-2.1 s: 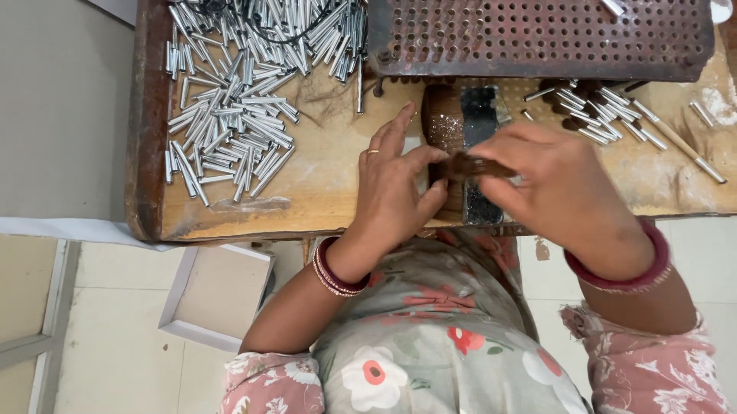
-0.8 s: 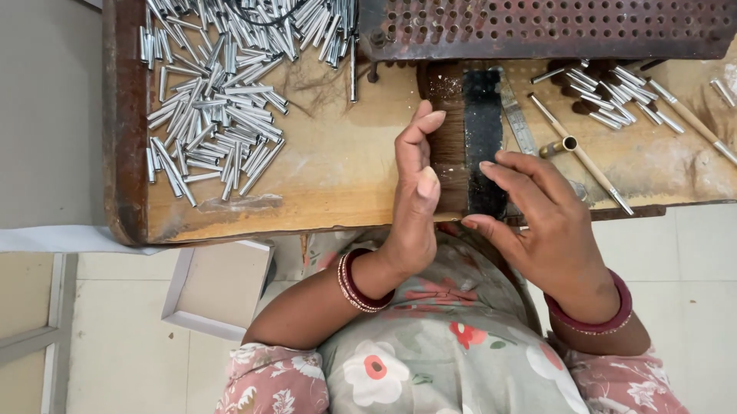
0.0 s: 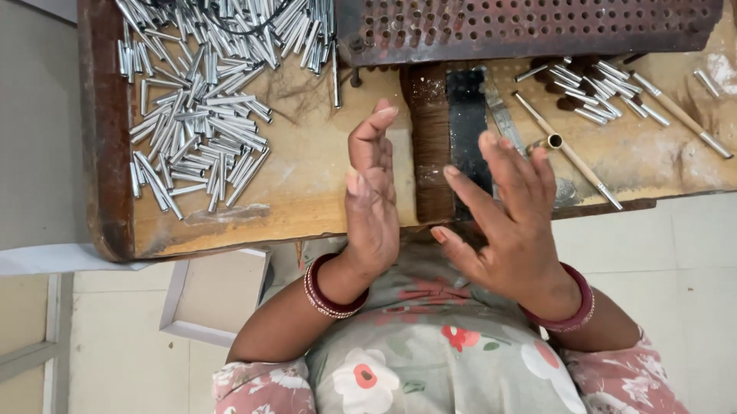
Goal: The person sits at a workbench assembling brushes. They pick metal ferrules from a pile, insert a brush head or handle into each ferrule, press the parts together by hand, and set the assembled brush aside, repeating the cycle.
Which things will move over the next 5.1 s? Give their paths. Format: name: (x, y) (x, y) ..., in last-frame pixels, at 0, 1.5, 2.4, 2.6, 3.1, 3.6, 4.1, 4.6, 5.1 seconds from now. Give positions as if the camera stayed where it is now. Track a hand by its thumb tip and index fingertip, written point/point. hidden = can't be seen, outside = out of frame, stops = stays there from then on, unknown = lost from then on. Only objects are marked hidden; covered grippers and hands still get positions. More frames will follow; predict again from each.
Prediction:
small tuft of brown bristles: hidden (454, 202) (579, 172) (557, 143) hidden hidden hidden hidden hidden
left hand: (355, 174)/(392, 114) (435, 211)/(434, 194) (490, 183)/(480, 167) (542, 171)/(560, 84) (534, 164)/(591, 80) (501, 152)/(489, 110) (389, 157)/(376, 143) (396, 160)/(381, 150) (438, 170)/(428, 161)
right hand: (436, 220)/(448, 164) (473, 202)/(481, 200) (592, 175)/(591, 172) (572, 141)/(570, 141) (567, 156)/(572, 139) (542, 164)/(592, 122) (523, 153)/(554, 143) (518, 157)/(550, 142) (563, 130)/(569, 136)

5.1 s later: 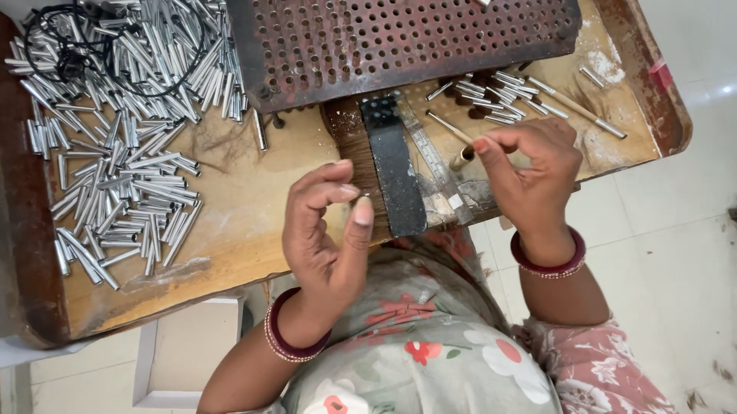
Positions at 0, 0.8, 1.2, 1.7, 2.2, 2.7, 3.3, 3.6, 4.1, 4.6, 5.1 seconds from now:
small tuft of brown bristles: hidden (452, 215) (472, 221) (495, 208) (466, 236) (465, 246) (466, 253) (467, 257) hidden hidden hidden
silver metal ferrule: hidden hidden hidden hidden (441, 249) (442, 248) (441, 255) (432, 256) (431, 258) (470, 236) (377, 224)
left hand: (364, 204)/(352, 197) (449, 225)/(451, 234) (377, 207)/(374, 195) (172, 149)/(175, 135) (440, 253)/(442, 247) (427, 249)/(426, 238) (419, 256)/(425, 245) (415, 257)/(420, 248) (423, 261)/(415, 252) (358, 234)/(366, 223) (387, 235)/(387, 221)
right hand: (477, 145)/(485, 148) (456, 243)/(462, 214) (480, 221)/(486, 210) (501, 211)/(509, 199) (474, 239)/(472, 228) (483, 246)/(474, 236) (458, 257)/(467, 244) (457, 305)/(466, 227) (464, 334)/(455, 235) (476, 241)/(478, 224) (500, 166)/(508, 153)

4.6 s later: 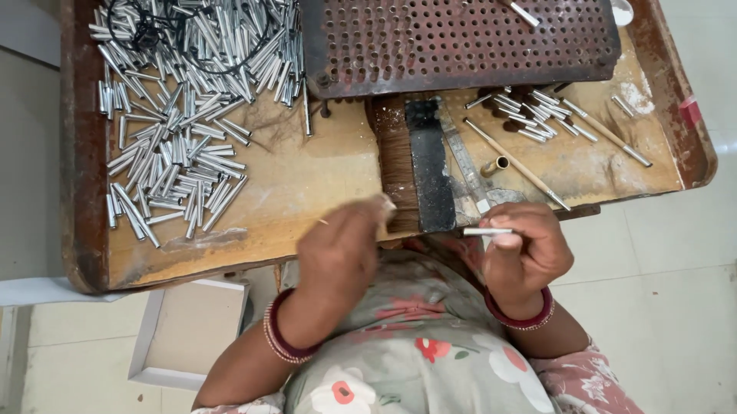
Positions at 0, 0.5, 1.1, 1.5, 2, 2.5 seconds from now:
small tuft of brown bristles: hidden hidden hidden (373, 192) (432, 235) hidden
silver metal ferrule: (488, 231) (398, 212) (391, 198) (395, 202) (449, 245) (454, 256)
thin wooden rod with metal tips: (516, 163) (516, 163) (462, 226) (461, 227) (533, 146) (533, 146)
left hand: (378, 220)/(389, 210) (407, 224)/(408, 210) (387, 206)/(391, 187) (398, 209)/(397, 208) (450, 249)/(443, 235) (431, 241)/(437, 240)
right hand: (494, 236)/(496, 221) (519, 169)/(529, 157) (486, 230)/(496, 226) (478, 227)/(488, 224) (461, 246)/(468, 222) (462, 265)/(470, 250)

